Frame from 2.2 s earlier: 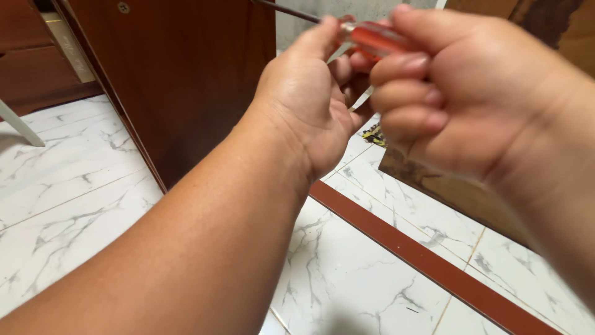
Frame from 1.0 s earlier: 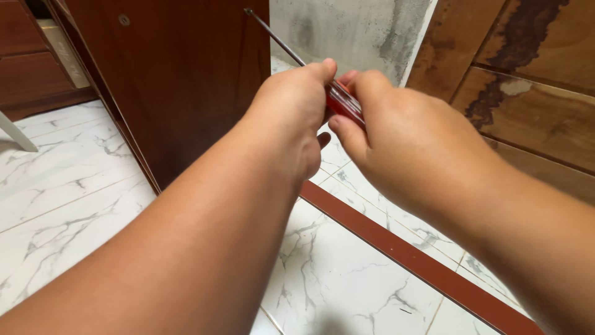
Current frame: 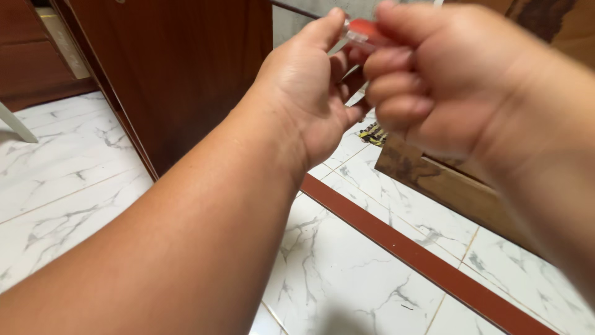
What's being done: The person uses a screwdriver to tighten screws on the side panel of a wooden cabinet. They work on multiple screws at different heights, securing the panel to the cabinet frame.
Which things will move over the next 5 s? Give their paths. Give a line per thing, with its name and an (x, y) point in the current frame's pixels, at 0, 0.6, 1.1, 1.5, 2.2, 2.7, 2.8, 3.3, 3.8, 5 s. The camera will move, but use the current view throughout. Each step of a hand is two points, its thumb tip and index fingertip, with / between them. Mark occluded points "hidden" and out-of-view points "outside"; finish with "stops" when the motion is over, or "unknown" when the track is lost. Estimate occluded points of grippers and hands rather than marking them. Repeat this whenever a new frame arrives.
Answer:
screwdriver with red and clear handle: (348, 27) (344, 63) (347, 44) (354, 37) (337, 42) (343, 65) (340, 52) (349, 42) (348, 34) (351, 32)
left hand: (332, 19)/(359, 36) (336, 43)/(351, 58) (336, 31)/(346, 44) (340, 19)/(362, 39) outside/(366, 27) (334, 35)/(357, 51) (338, 17)/(351, 45) (335, 26)/(355, 47) outside/(353, 26) (335, 23)/(351, 31)
right hand: (375, 5)/(355, 44) (341, 70)/(348, 102) (380, 38)/(366, 80) (370, 5)/(347, 55) (358, 24)/(343, 66) (347, 71)/(348, 96) (337, 37)/(346, 67) (366, 43)/(355, 89) (360, 10)/(359, 50) (372, 28)/(383, 55)

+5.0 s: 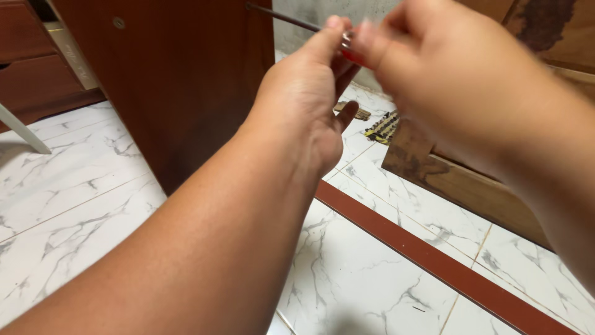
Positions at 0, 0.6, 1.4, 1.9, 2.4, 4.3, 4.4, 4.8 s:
screwdriver with red and clear handle: (346, 40) (338, 45) (322, 63) (334, 45) (337, 48) hidden hidden hidden
left hand: (330, 31)/(346, 38) (321, 30)/(342, 35) (319, 33)/(352, 39) (328, 13)/(352, 32) (323, 11)/(351, 50) unknown
right hand: (367, 36)/(380, 61) (351, 26)/(354, 41) (338, 44)/(335, 64) (353, 25)/(354, 71) (355, 33)/(349, 60) unknown

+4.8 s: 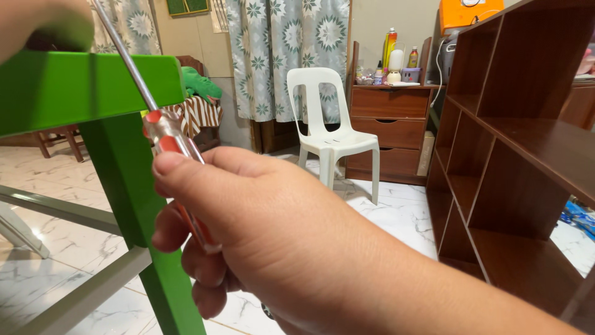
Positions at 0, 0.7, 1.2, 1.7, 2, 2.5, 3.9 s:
screwdriver with red and clear handle: (159, 121) (359, 188) outside outside outside outside hidden
long metal screw: hidden hidden (549, 320) outside outside outside hidden
long metal screw: hidden hidden (516, 331) outside outside outside hidden
left hand: (90, 32)/(89, 21) (322, 92)/(327, 78) (522, 314)/(525, 292) outside outside outside outside
right hand: (166, 162)/(167, 214) (370, 217)/(367, 245) outside outside outside outside unknown

